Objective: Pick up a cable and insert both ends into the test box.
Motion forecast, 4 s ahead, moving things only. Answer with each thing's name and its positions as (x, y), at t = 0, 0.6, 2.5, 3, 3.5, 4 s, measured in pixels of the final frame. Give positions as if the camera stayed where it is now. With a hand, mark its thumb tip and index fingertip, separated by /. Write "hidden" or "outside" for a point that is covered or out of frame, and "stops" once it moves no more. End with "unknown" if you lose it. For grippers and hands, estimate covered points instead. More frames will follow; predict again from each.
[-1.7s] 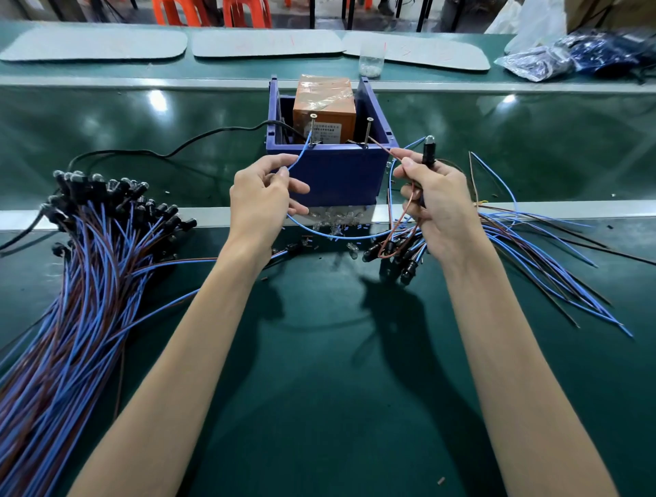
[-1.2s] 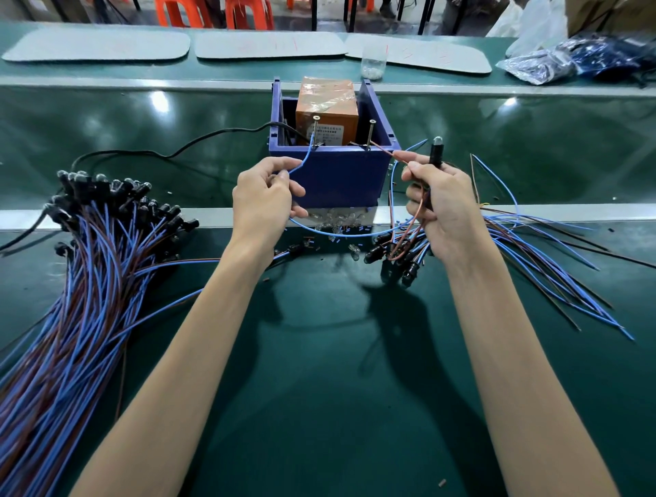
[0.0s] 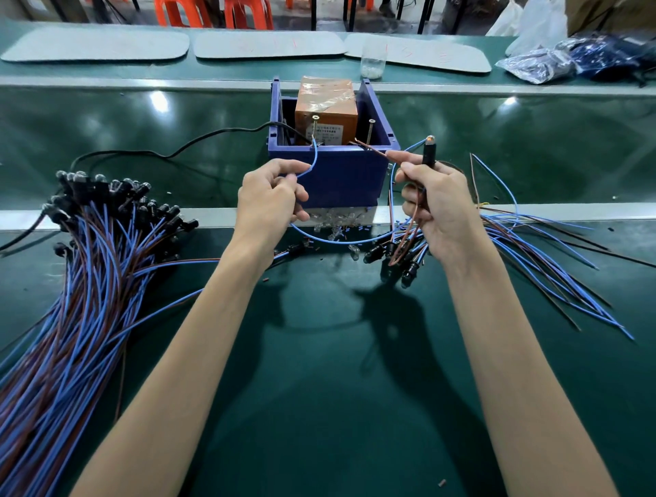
blue and brown cable with black lamp socket: (379, 237) (375, 263) hidden hidden hidden hidden
blue and brown cable with black lamp socket: (192, 261) (192, 261) (216, 298) (216, 296) (208, 242) (239, 209)
left hand: (285, 178)/(310, 169) (295, 251)/(316, 265) (286, 270)/(267, 268) (283, 268)/(265, 265) (300, 222)/(286, 221) (340, 143)/(358, 176)
right hand: (402, 171)/(388, 157) (442, 130)/(413, 172) unknown

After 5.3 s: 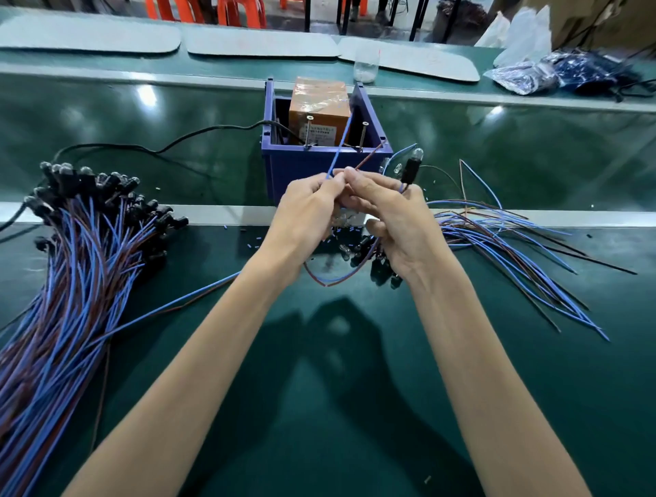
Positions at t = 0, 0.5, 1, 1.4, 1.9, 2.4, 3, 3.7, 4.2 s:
blue and brown cable with black lamp socket: (333, 282) (361, 255) (373, 245) (370, 239) (365, 240) (372, 235) stops
left hand: (339, 172)/(345, 203) (309, 166)/(333, 163) (313, 178)/(330, 184) (286, 165)/(289, 156) (282, 165)/(294, 159) (273, 164)/(292, 159) (268, 167)/(290, 161) (269, 169)/(292, 164) (269, 172)/(291, 168)
right hand: (342, 175)/(336, 178) (388, 160)/(372, 162) (392, 176)/(380, 175) (406, 185)/(388, 161) (385, 181)/(375, 160) (393, 179)/(380, 156) (393, 180)/(377, 158) (389, 183)/(373, 161) (396, 181)/(381, 158)

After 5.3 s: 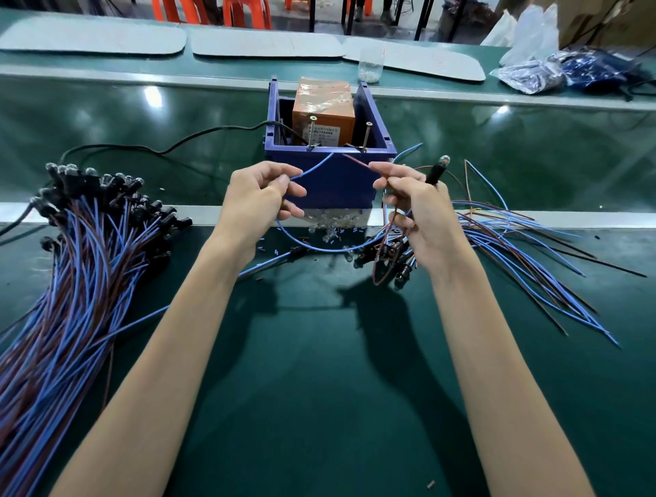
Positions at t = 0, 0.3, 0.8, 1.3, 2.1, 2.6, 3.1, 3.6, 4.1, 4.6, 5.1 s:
blue and brown cable with black lamp socket: (369, 243) (394, 287) (521, 84) (483, 212) hidden hidden hidden hidden hidden hidden hidden
blue and brown cable with black lamp socket: (162, 310) (162, 310) (207, 298) (239, 281) (361, 220) (369, 279) (377, 266) (376, 258) (370, 244) stops
left hand: (279, 178)/(300, 174) (301, 249)/(305, 256) (279, 269)/(267, 266) (326, 234)/(316, 235) (265, 156)/(287, 158) (358, 200)/(376, 221) (331, 168)/(353, 209) (317, 188)/(322, 213) (277, 165)/(277, 137) (286, 176)/(294, 155) (284, 175)/(300, 157)
right hand: (390, 184)/(370, 168) (476, 128)/(430, 176) (478, 143)/(466, 122) (399, 224)/(390, 208) (411, 141)/(401, 179) (363, 184)/(358, 195) (361, 216)/(349, 214) (365, 220)/(357, 226) (389, 179)/(387, 158) (395, 180)/(383, 158) (394, 181)/(379, 158)

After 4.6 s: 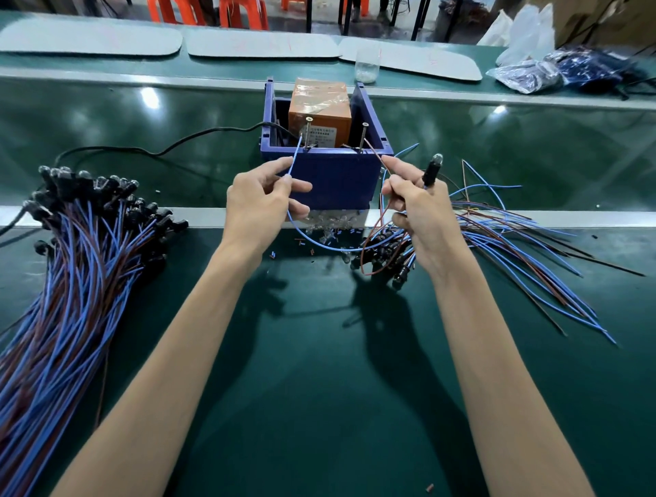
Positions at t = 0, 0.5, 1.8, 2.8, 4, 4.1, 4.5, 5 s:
blue and brown cable with black lamp socket: (369, 248) (369, 248) (370, 239) (370, 254) (481, 216) (480, 216) hidden hidden
blue and brown cable with black lamp socket: hidden hidden hidden hidden hidden hidden (115, 292) (138, 271)
left hand: (282, 177)/(291, 156) (280, 177)/(296, 158) (265, 177)/(295, 163) (293, 190)/(314, 189) (195, 231)/(181, 212) (193, 231)/(180, 212) (204, 238)/(184, 222) (248, 220)/(247, 211)
right hand: (392, 181)/(380, 158) (391, 182)/(376, 159) (396, 189)/(376, 165) (385, 184)/(359, 176) (410, 238)/(386, 222) (410, 232)/(383, 216) (379, 208)/(365, 205) (337, 219)/(324, 217)

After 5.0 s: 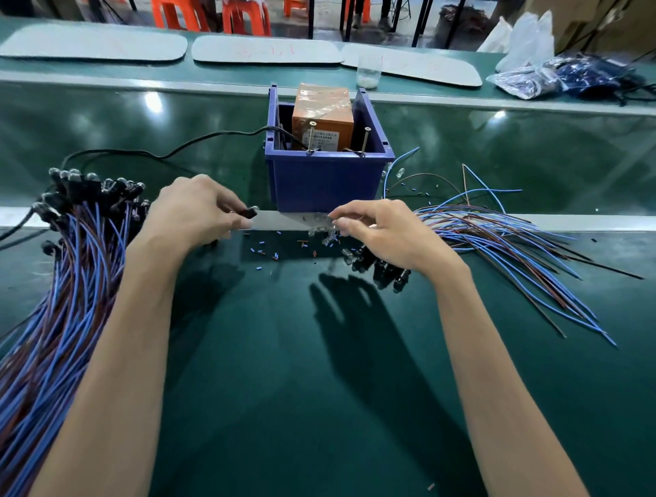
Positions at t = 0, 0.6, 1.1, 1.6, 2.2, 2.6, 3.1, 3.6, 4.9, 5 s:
blue and brown cable with black lamp socket: (144, 272) (260, 240) (276, 232) (351, 203) (363, 269) (367, 271) (390, 246) (377, 238) (386, 231) (385, 230)
left hand: (252, 222)/(251, 213) (358, 163)/(371, 192) (295, 163)/(307, 198) (251, 196)/(279, 188) (346, 176)/(345, 209) (338, 173)/(359, 196) (308, 184)/(313, 162) (298, 175)/(299, 176) (296, 185)/(299, 168) (296, 186)/(300, 168)
right hand: (340, 221)/(327, 219) (339, 205)/(332, 197) (333, 207)/(323, 204) (408, 133)/(394, 187) (361, 172)/(356, 178) (375, 178)/(377, 184) (395, 183)/(374, 172) (396, 180)/(381, 171) stops

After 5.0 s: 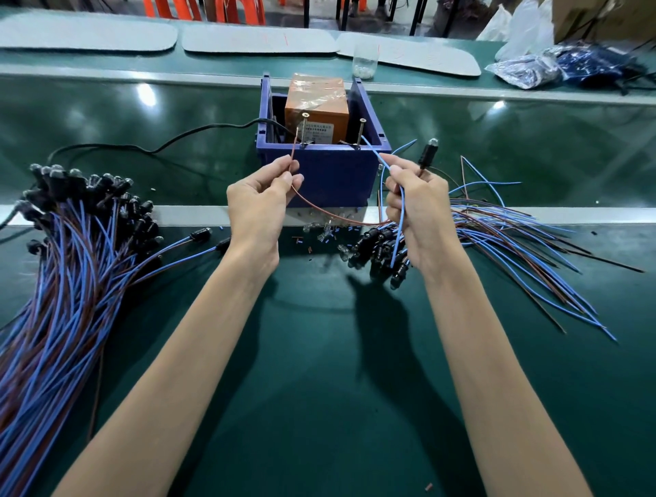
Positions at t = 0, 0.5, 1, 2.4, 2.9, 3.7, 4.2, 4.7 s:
blue and brown cable with black lamp socket: (381, 225) (381, 224) (381, 224) (485, 70) (472, 207) hidden hidden hidden
blue and brown cable with black lamp socket: (140, 278) (140, 278) (140, 278) (165, 266) (179, 271) (250, 251) (285, 187) (346, 228)
left hand: (289, 181)/(292, 162) (285, 183)/(296, 164) (285, 182)/(296, 164) (222, 253)/(216, 238) (248, 250)/(244, 241) (328, 164)/(337, 173) (251, 177)/(281, 173) (272, 158)/(293, 168)
right hand: (390, 174)/(376, 160) (394, 179)/(377, 163) (395, 177)/(378, 162) (453, 120)/(446, 93) (407, 237)/(398, 232) (369, 156)/(351, 160) (381, 137)/(358, 178) (386, 157)/(371, 141)

